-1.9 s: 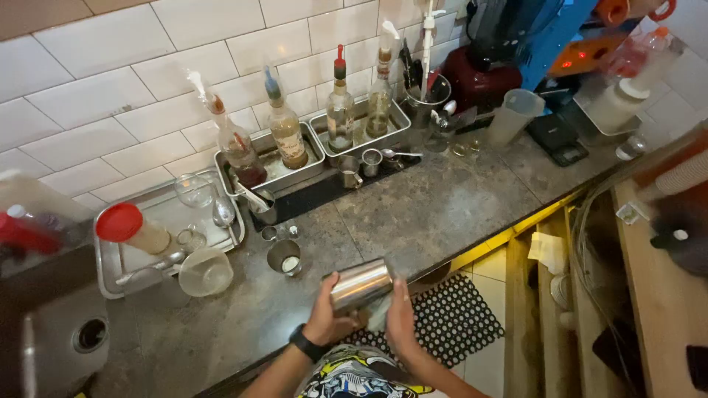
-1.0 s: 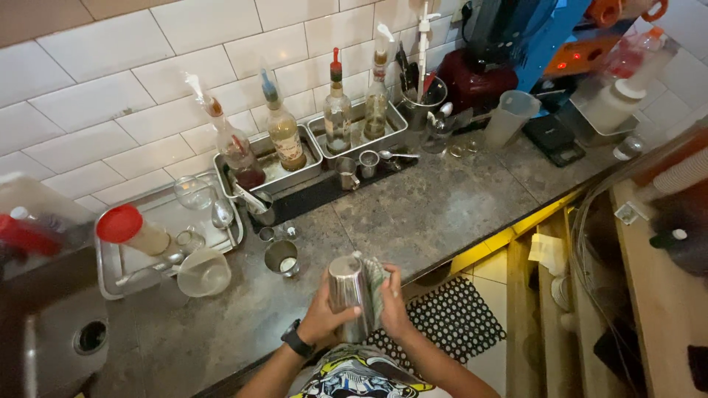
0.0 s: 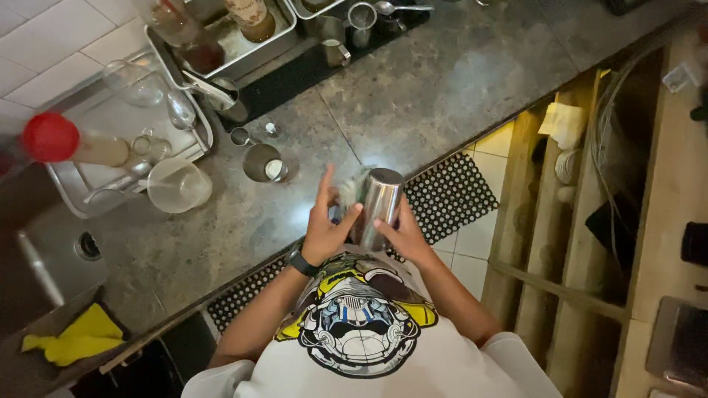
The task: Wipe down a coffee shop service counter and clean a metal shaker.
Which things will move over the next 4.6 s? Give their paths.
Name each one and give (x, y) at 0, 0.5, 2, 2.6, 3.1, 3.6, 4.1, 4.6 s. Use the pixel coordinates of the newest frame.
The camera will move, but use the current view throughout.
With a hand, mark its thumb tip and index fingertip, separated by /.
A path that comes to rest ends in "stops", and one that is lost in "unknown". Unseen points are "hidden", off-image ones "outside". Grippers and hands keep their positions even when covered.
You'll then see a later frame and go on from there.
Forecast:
large steel shaker tin: (378, 208) (365, 215) (367, 210) (369, 210) (352, 211) (339, 199) (327, 213) (329, 212)
green striped cloth: (351, 193) (342, 182) (336, 197) (341, 202) (318, 194) (291, 199) (289, 209) (297, 213)
left hand: (358, 204)/(330, 164) (337, 187)/(347, 188) (345, 222)/(358, 186) (349, 241)/(356, 181) (320, 204)/(329, 175) (298, 209)/(295, 172) (290, 195)/(307, 185) (286, 207)/(305, 204)
right hand: (371, 220)/(385, 187) (353, 224)/(374, 178) (354, 228)/(363, 183) (353, 227)/(362, 183) (342, 228)/(357, 185) (330, 211)/(345, 170) (319, 237)/(333, 192) (316, 232)/(354, 187)

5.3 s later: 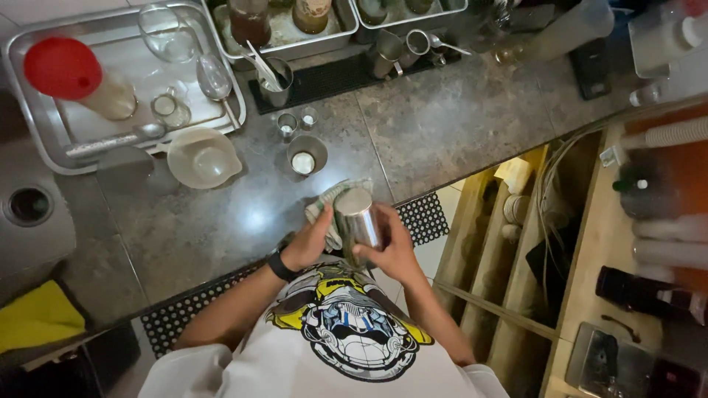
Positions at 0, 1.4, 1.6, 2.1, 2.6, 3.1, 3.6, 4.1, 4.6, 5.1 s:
large steel shaker tin: (358, 223) (353, 222) (367, 210) (363, 212) (349, 214) (364, 204) (353, 214) (366, 203) (345, 213) (349, 209)
green striped cloth: (329, 210) (322, 211) (329, 210) (327, 207) (319, 204) (325, 207) (319, 209) (324, 206) (310, 207) (311, 201)
left hand: (336, 194)/(335, 197) (352, 190)/(338, 205) (341, 216)/(332, 219) (335, 210)/(330, 212) (346, 192)/(334, 189) (347, 189)/(328, 190) (342, 187)/(336, 189) (327, 201)/(320, 192) (319, 191)/(314, 187) (324, 207)/(339, 190)
right hand: (347, 250)/(372, 207) (339, 262)/(368, 204) (359, 223)/(386, 193) (343, 238)/(382, 201) (342, 238)/(358, 203) (352, 221)/(381, 191) (335, 251)/(361, 190) (368, 213)/(380, 184) (340, 227)/(355, 195) (346, 233)/(364, 198)

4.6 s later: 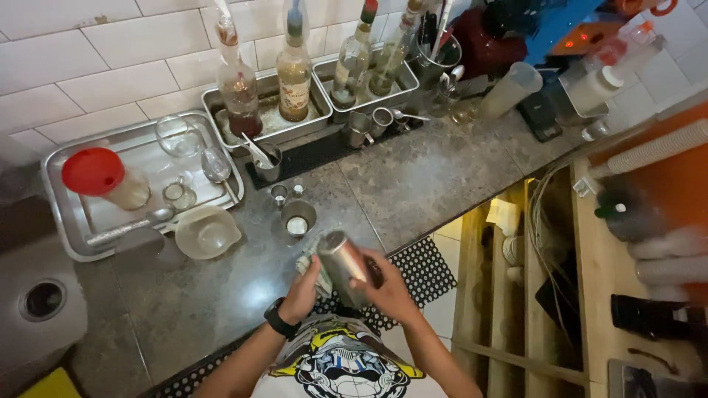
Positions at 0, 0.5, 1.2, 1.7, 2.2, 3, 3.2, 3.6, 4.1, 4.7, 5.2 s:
large steel shaker tin: (345, 268) (348, 264) (368, 255) (374, 249) (360, 268) (347, 269) (343, 259) (339, 252) (356, 262) (369, 233) (407, 212)
green striped cloth: (313, 268) (313, 262) (337, 269) (335, 271) (342, 240) (323, 245) (313, 240) (306, 237) (331, 236) (332, 219) (352, 198)
left hand: (319, 251)/(315, 249) (326, 265)/(337, 248) (355, 280)/(345, 244) (345, 265)/(355, 284) (334, 249)/(348, 260) (343, 255)/(342, 249) (337, 251)/(333, 239) (339, 251)/(342, 240) (347, 255)/(347, 233) (350, 236)/(345, 215) (358, 212)/(362, 210)
right hand: (343, 281)/(352, 250) (349, 286)/(360, 252) (368, 265)/(380, 242) (372, 261)/(391, 236) (367, 283)/(372, 252) (360, 272)/(366, 246) (333, 301)/(359, 251) (360, 266)/(352, 249) (380, 278)/(364, 260) (378, 262)/(381, 228) (408, 241)/(415, 192)

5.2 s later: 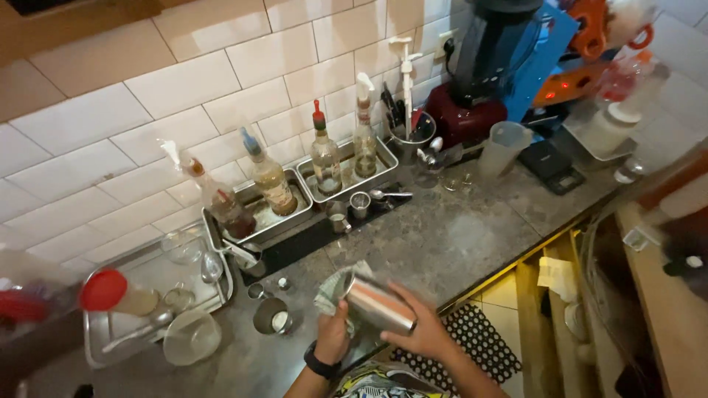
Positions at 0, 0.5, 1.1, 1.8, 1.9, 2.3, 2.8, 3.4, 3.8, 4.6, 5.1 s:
large steel shaker tin: (378, 304) (400, 295) (400, 298) (401, 289) (399, 304) (416, 308) (402, 303) (417, 305) (404, 296) (416, 305) (421, 302)
green striped cloth: (336, 289) (359, 283) (354, 291) (358, 282) (360, 283) (377, 292) (361, 278) (386, 284) (365, 284) (384, 279) (395, 290)
left hand: (340, 304)/(350, 300) (364, 293)/(367, 268) (357, 299)/(364, 302) (361, 291)/(368, 274) (357, 286)/(366, 294) (402, 331)/(402, 294) (384, 301)/(381, 272) (405, 325)/(409, 291) (357, 288)/(364, 270) (386, 301)/(400, 279) (394, 315)/(415, 298)
right hand: (381, 339)/(387, 281) (403, 325)/(412, 279) (406, 326)/(410, 282) (407, 317)/(415, 275) (405, 329)/(405, 283) (406, 326)/(410, 282) (404, 323)/(406, 282) (410, 320)/(412, 279) (408, 322)/(415, 280) (404, 322)/(412, 283) (409, 316)/(414, 282)

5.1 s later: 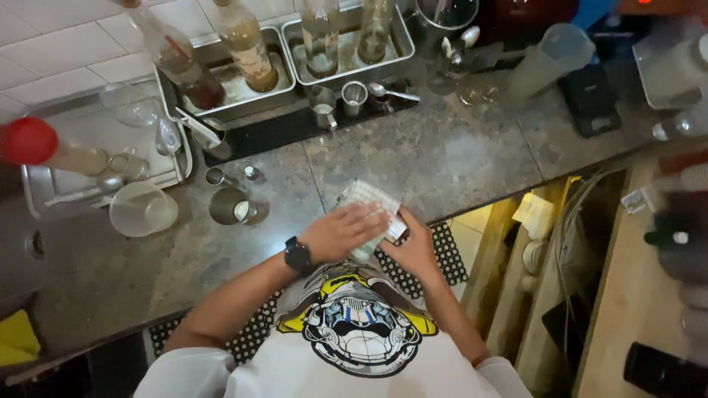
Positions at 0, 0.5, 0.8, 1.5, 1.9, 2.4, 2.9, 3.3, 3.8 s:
large steel shaker tin: (393, 227) (377, 215) (356, 213) (348, 229) (350, 219) (335, 195) (303, 177) (321, 171) (319, 160)
green striped cloth: (368, 210) (327, 192) (339, 230) (372, 245) (379, 245) (388, 231) (387, 225) stops
left hand: (360, 235)/(388, 223) (320, 199)/(330, 177) (317, 191)/(349, 191) (338, 214)/(342, 217) (344, 208)/(339, 214) (314, 202)/(316, 204) (327, 202)/(309, 185) (336, 190)/(314, 160) (335, 181)/(307, 158)
right hand: (377, 237)/(391, 204) (378, 236)/(401, 201) (356, 236)/(380, 201) (373, 226)/(368, 225) (372, 222)/(378, 224) (413, 212)/(418, 219) (407, 212)/(406, 215) (407, 209)/(409, 214) (405, 207)/(412, 210)

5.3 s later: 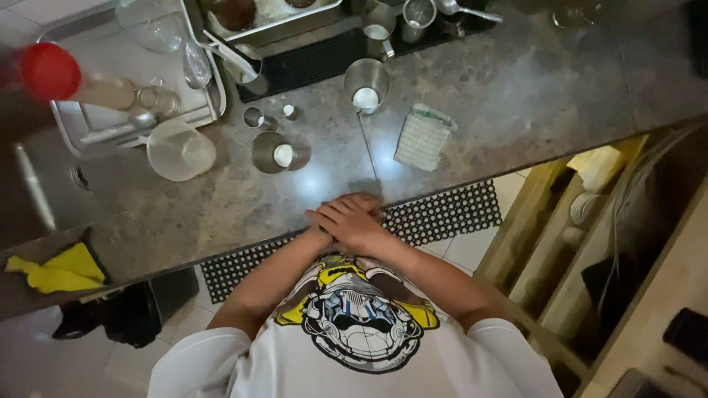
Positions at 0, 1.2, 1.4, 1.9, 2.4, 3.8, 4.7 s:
green striped cloth: (425, 137) (374, 161) (349, 164) (346, 153) stops
left hand: (362, 226)/(357, 222) (260, 221)/(254, 201) (185, 176)/(177, 156) (155, 42)/outside (171, 25)/outside (184, 79)/(187, 60) (67, 104)/outside
right hand: (328, 248)/(311, 215) (363, 168)/(384, 150) (340, 176)/(360, 154) (339, 167)/(360, 149) stops

